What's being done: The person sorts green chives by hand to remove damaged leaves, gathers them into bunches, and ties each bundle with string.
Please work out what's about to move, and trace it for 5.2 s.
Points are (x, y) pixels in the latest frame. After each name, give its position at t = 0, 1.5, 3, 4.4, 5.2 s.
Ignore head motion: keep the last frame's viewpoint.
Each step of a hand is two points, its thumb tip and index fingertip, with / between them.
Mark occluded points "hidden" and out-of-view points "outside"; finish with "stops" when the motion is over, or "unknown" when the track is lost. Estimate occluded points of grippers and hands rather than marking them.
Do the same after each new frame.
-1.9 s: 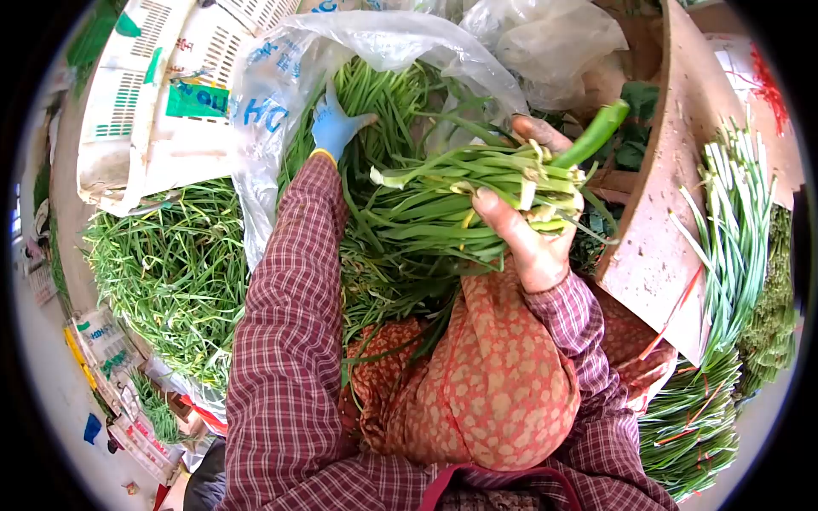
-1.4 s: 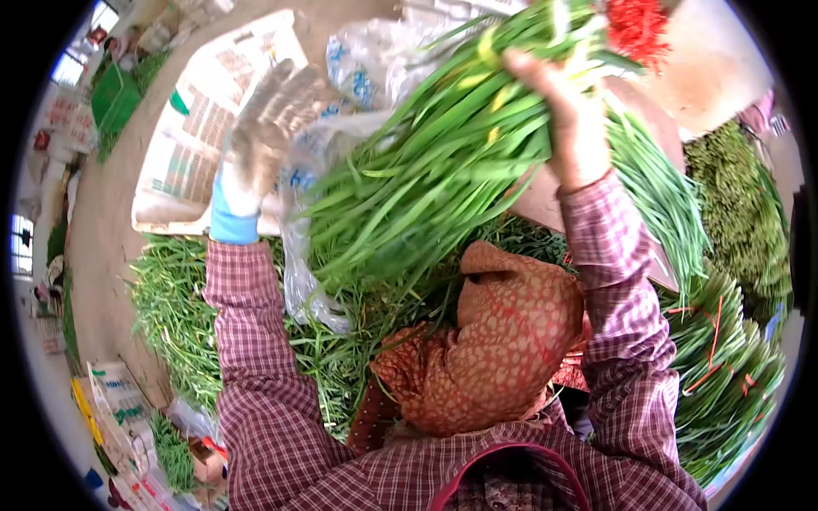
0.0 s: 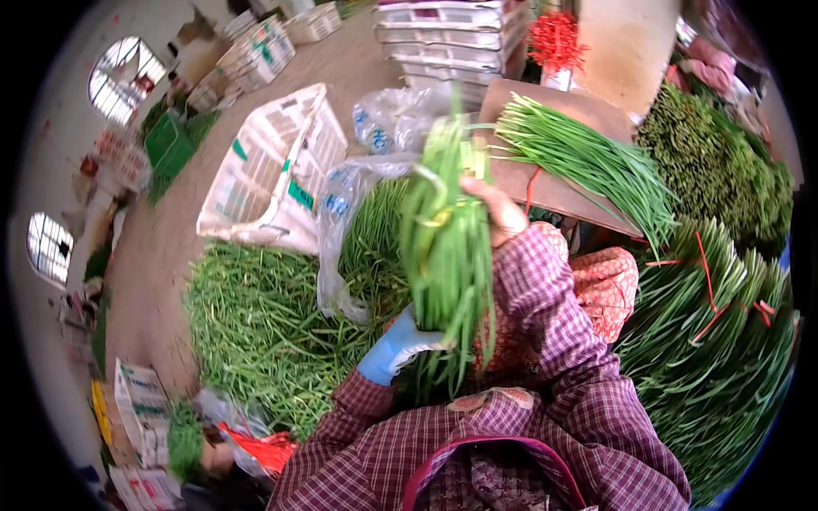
bunch of green chives: (450, 243) (426, 207) (430, 197) (388, 210) (379, 211)
left hand: (454, 341)/(446, 296) (416, 183)/(406, 159) (412, 266)/(435, 223) (392, 266)/(379, 236) (378, 260)/(368, 230)
right hand: (458, 180)/(442, 174) (420, 173)/(418, 163) (425, 147)/(429, 143) (430, 161)/(437, 151) (421, 174)/(432, 155)

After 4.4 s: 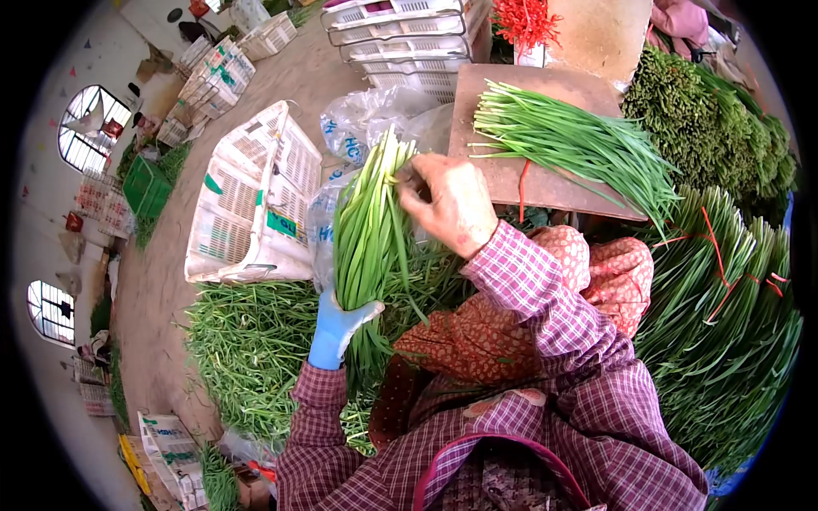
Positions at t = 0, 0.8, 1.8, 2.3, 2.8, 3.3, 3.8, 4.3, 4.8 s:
bunch of green chives: (368, 243) (359, 245) (356, 240) (348, 247) (361, 242) (349, 222) (395, 248) (365, 265) (364, 262)
left hand: (383, 305)/(365, 271) (368, 299)/(352, 267) (358, 307)/(365, 290) (354, 311)/(369, 296) (365, 306)/(370, 288) (369, 276)/(348, 242) (355, 304)/(348, 241) (388, 328)/(405, 313) (388, 334)/(403, 314)
right hand: (404, 190)/(409, 175) (395, 209)/(404, 183) (393, 182)/(422, 180) (510, 103)/(520, 101) (393, 186)/(403, 178) (407, 228)/(426, 159) (393, 233)/(381, 216) (402, 222)/(413, 190) (378, 225)/(398, 191)

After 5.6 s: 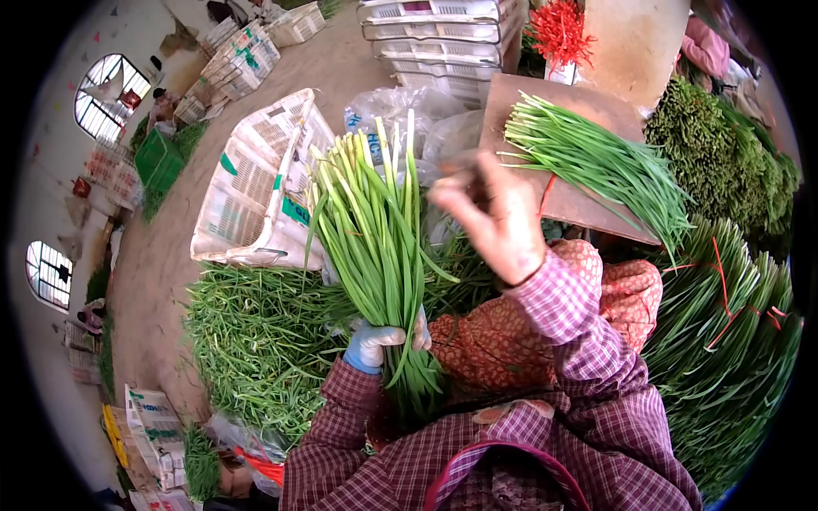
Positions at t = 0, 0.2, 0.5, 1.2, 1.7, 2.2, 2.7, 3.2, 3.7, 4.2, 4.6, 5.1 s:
bunch of green chives: (378, 255) (382, 260) (367, 269) (373, 273) (368, 275) (382, 281) (368, 286) (391, 292) (386, 283) (392, 281) (389, 279) (381, 280)
left hand: (401, 337)/(417, 323) (401, 340)/(415, 323) (384, 346)/(396, 333) (392, 346)/(407, 321) (384, 345)/(396, 327) (394, 346)/(399, 324) (376, 354)/(379, 326) (404, 354)/(403, 308) (402, 339)/(395, 304) (413, 325)/(400, 298) (409, 322)/(393, 296) (400, 326)/(389, 298)
right hand: (437, 193)/(455, 173) (412, 199)/(420, 178) (495, 140)/(500, 131) (400, 235)/(409, 234) (541, 129)/(526, 140) (425, 196)/(417, 174) (558, 129)/(563, 122) (406, 223)/(407, 201) (500, 164)/(512, 153) (390, 229)/(417, 225) (403, 226)/(418, 224) (508, 165)/(514, 156)

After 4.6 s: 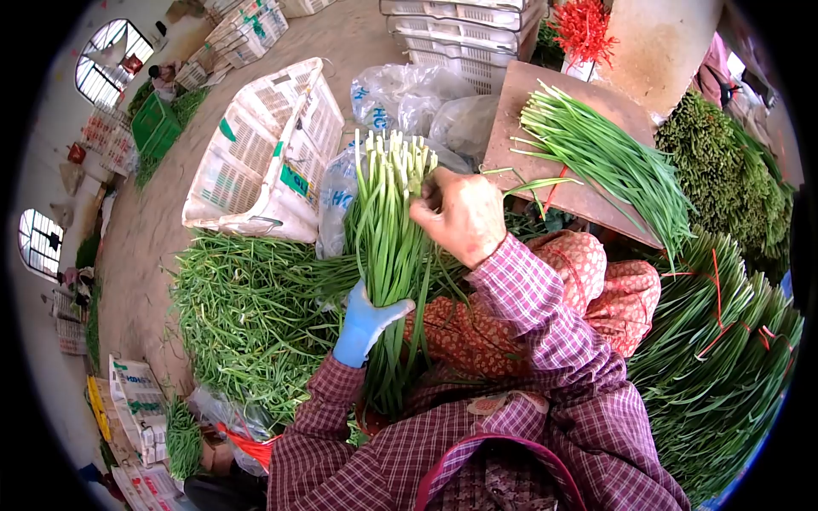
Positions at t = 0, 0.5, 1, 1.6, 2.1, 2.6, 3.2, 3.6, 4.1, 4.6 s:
bunch of green chives: (392, 255) (385, 255) (393, 255) (405, 261) (386, 255) (387, 250) (393, 263) (401, 264) (410, 268) (418, 273)
left hand: (411, 301)/(395, 274) (402, 305)/(391, 274) (412, 304)/(401, 270) (417, 309)/(405, 273) (399, 312)/(393, 284) (397, 306)/(391, 277) (408, 313)/(398, 282) (413, 316)/(404, 284) (418, 320)/(410, 285) (424, 324)/(415, 286)
right hand: (417, 199)/(433, 199) (530, 149)/(536, 141) (410, 214)/(412, 210) (419, 191)/(415, 183) (463, 169)/(470, 162) (408, 345)/(402, 343) (420, 205)/(408, 189) (423, 219)/(417, 193) (447, 233)/(441, 202) (452, 227)/(446, 208)

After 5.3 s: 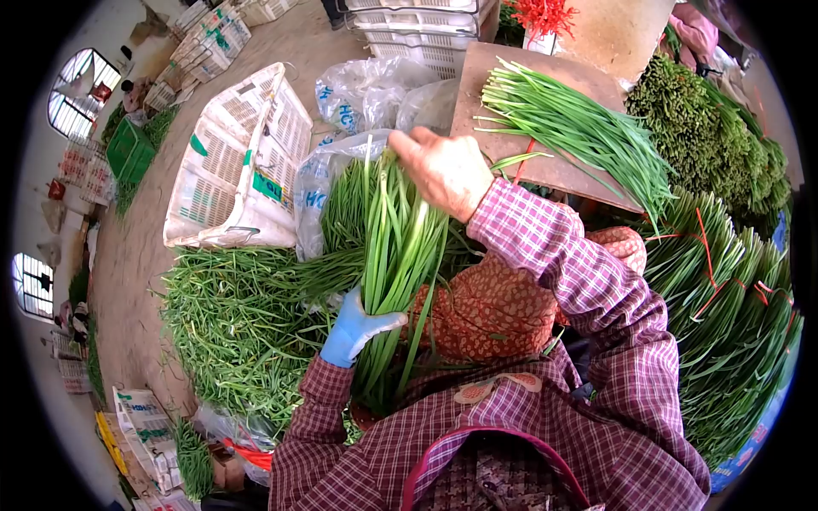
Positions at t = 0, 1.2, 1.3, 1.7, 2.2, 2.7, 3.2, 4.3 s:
bunch of green chives: (397, 262) (310, 262) (314, 258) (374, 204) (442, 191) (403, 269) (406, 282) (427, 275)
left hand: (405, 316)/(394, 279) (324, 318)/(335, 294) (329, 315)/(338, 292) (427, 269)/(367, 217) (314, 227)/(342, 170) (313, 236)/(363, 160) (325, 239)/(368, 187) (391, 223)/(388, 192)
right hand: (410, 159)/(404, 147) (366, 208)/(353, 211) (356, 217)/(353, 197) (355, 226)/(364, 183) (452, 203)/(408, 196) (447, 262)/(436, 212) (383, 232)/(389, 219) (346, 159)/(355, 149)

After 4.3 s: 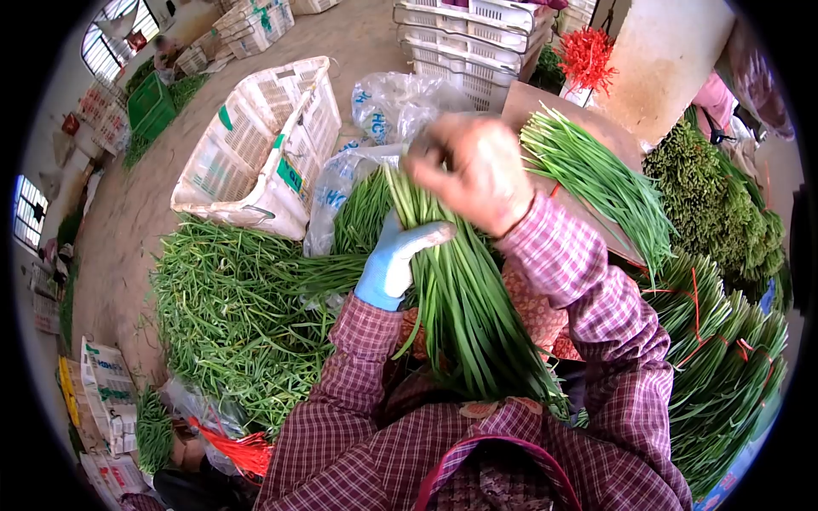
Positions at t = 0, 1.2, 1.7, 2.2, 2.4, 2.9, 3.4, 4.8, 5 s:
bunch of green chives: (458, 287) (470, 302) (338, 143) (326, 156) (337, 159) (340, 145) (382, 159) (431, 214) (435, 218)
left hand: (437, 232)/(434, 204) (456, 247)/(463, 214) (168, 104)/(180, 103) (158, 117)/(176, 115) (187, 97)/(198, 97) (251, 66)/(243, 58) (370, 69)/(352, 57) (447, 128)/(433, 102) (458, 139)/(444, 114)
right hand: (420, 162)/(426, 155) (391, 228)/(387, 210) outside/(451, 498) outside/(447, 500) outside (371, 270)/(410, 253) (418, 222)/(417, 247) (437, 219)/(452, 203) (452, 226)/(456, 203)

